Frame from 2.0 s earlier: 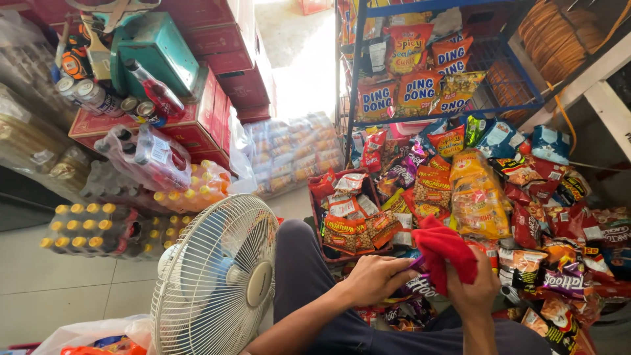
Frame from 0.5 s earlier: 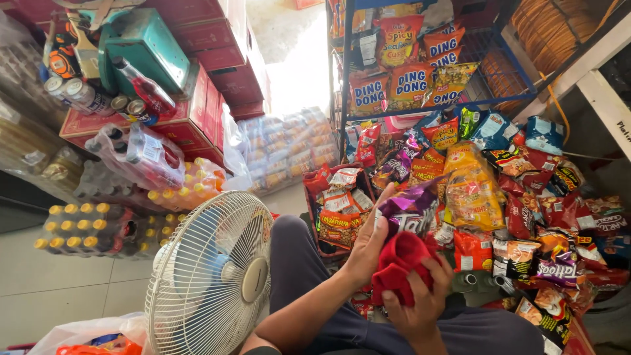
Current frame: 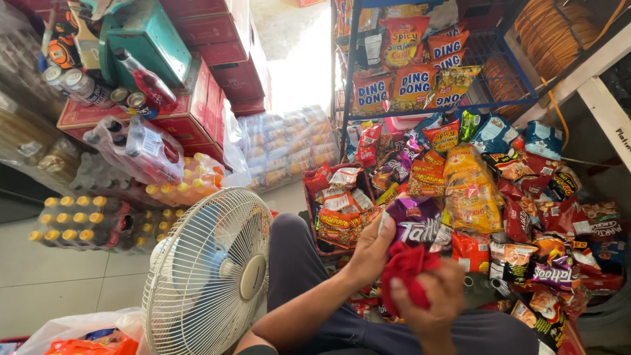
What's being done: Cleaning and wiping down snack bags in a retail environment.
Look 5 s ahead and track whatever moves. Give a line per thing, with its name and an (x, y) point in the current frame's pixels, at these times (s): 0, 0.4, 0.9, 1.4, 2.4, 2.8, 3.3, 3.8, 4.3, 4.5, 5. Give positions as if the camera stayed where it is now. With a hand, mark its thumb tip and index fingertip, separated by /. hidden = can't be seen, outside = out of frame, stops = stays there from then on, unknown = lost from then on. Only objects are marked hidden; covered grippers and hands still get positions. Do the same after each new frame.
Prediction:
red cloth: (407, 274) (443, 257) (455, 248) (410, 275) (405, 276) (414, 294) (383, 285) (421, 269) (435, 282) (447, 293) (470, 262)
purple Tattoos snack bag: (416, 225) (414, 244) (419, 251) (424, 230) (408, 224) (394, 222) (387, 232) (390, 300) (389, 315) (390, 312) (399, 298)
left hand: (392, 220)/(411, 202) (403, 236)/(420, 215) (410, 243)/(427, 222) (393, 223)/(415, 212) (380, 215)/(401, 210) (371, 208)/(390, 204) (365, 221)/(386, 223) (407, 274)/(422, 270) (399, 294)/(409, 304) (397, 293)/(409, 302) (397, 274)/(414, 284)
right hand: (400, 273)/(421, 272) (427, 260)/(449, 266) (438, 246)/(462, 252) (381, 289)/(408, 288) (393, 292)/(410, 289) (395, 301)/(419, 300) (393, 291)/(395, 278) (424, 275)/(447, 247) (435, 280)/(442, 261) (445, 288)/(447, 260) (461, 265)/(477, 251)

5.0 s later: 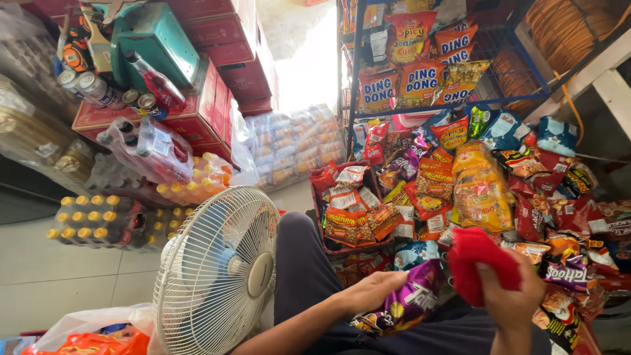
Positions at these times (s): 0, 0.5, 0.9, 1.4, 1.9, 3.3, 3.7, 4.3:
red cloth: (479, 263) (414, 275) (473, 249) (491, 269) (431, 258) (452, 249) (417, 283) (421, 257)
purple Tattoos snack bag: (406, 299) (411, 263) (411, 280) (419, 256) (410, 237) (415, 258) (380, 203) (398, 228)
left hand: (405, 275)/(422, 285) (403, 243)/(417, 232) (407, 261)/(415, 244) (412, 245)/(416, 224) (409, 230)/(408, 225) (414, 244)/(419, 252) (368, 188)/(369, 207) (402, 226)/(405, 227)
right hand: (470, 267)/(487, 253) (406, 279)/(427, 265) (469, 244)/(482, 236) (504, 266)/(490, 236) (431, 259)/(438, 246) (459, 253)/(461, 227) (421, 278)/(421, 268) (415, 267)/(438, 232)

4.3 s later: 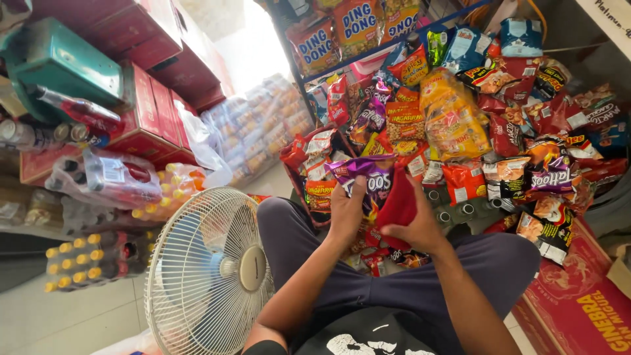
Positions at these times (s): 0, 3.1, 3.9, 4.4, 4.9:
red cloth: (397, 205) (523, 167) (429, 141) (448, 138) (442, 128)
blue Oishi Fishda snack bag: hidden (410, 177) (405, 180) (417, 171) (396, 154)
left hand: (367, 181)/(373, 180) (400, 197)/(403, 170) (414, 148)/(416, 146) (414, 145)/(421, 145) (380, 135)/(384, 132)
right hand: (392, 217)/(409, 175) (569, 165)/(540, 146) (421, 153)/(441, 127) (447, 136)/(464, 120) (435, 134)/(442, 114)

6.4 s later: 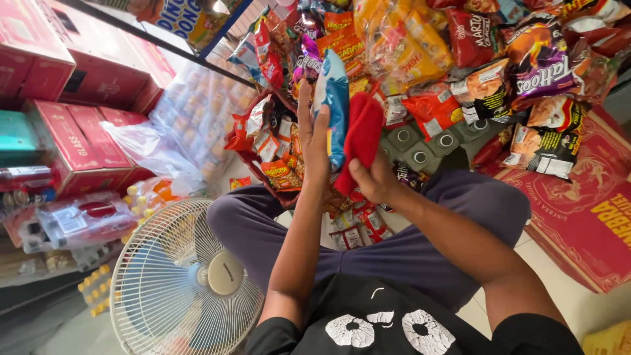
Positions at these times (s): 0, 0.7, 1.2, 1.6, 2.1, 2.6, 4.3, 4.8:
red cloth: (360, 138) (400, 99) (444, 180) (469, 219) (326, 280) (325, 281) hidden (312, 170)
blue Oishi Fishda snack bag: (333, 108) (330, 143) (372, 240) (343, 258) (290, 264) (303, 265) (245, 135) (248, 118)
left hand: (328, 110)/(316, 87) (317, 140)/(325, 127) (355, 228)/(365, 196) (319, 245)/(331, 217) (261, 241)/(280, 235) (277, 244)/(294, 238) (251, 147)/(232, 115) (227, 122)/(249, 87)
right hand: (356, 157)/(351, 141) (407, 110)/(391, 102) (424, 222)/(445, 174) (427, 263)/(450, 214) (313, 312)/(333, 253) (314, 307)/(337, 257) unknown

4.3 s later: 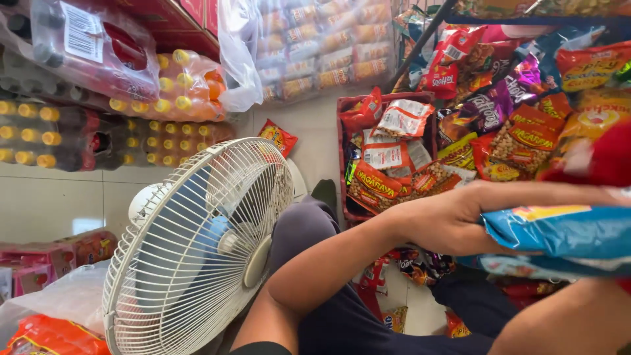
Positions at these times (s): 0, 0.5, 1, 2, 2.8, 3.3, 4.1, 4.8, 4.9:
red cloth: hidden (504, 278) (570, 254) outside (602, 251) (566, 271) outside (552, 211) (551, 211)
blue Oishi Fishda snack bag: (557, 237) (529, 186) (534, 212) (577, 227) (571, 228) (585, 230) (558, 188) (539, 159) (538, 156)
left hand: (536, 247)/(566, 196) (546, 195)/(532, 131) (534, 204)/(555, 177) (551, 270)/(553, 197) (549, 232)/(556, 208) (557, 229)/(566, 206) (549, 227)/(555, 173) (541, 162)/(545, 151) (543, 164)/(547, 150)

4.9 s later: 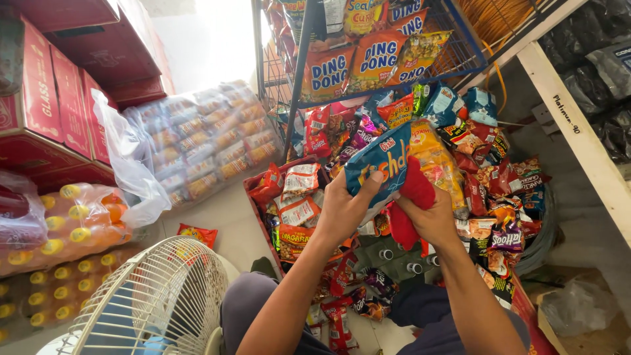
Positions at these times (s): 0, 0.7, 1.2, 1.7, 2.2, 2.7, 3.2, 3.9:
red cloth: (411, 202) (484, 31) (471, 19) (441, 141) (417, 237) (435, 250) (444, 234) (472, 232)
blue Oishi Fishda snack bag: (381, 171) outside outside hidden hidden hidden hidden hidden
small red and yellow snack packet: (196, 237) (196, 237) (196, 237) (190, 238) (185, 238) (181, 239) (212, 187) (296, 211)
left hand: (377, 174)/(379, 165) (378, 176)/(355, 141) (377, 172)/(360, 143) (383, 184)/(375, 174) (199, 203)/(199, 196) (205, 245)/(200, 243) (191, 152)/(186, 156) (324, 212)/(327, 195)
right hand: (397, 196)/(396, 187) (477, 21)/(485, 7) (458, 4)/outside unknown

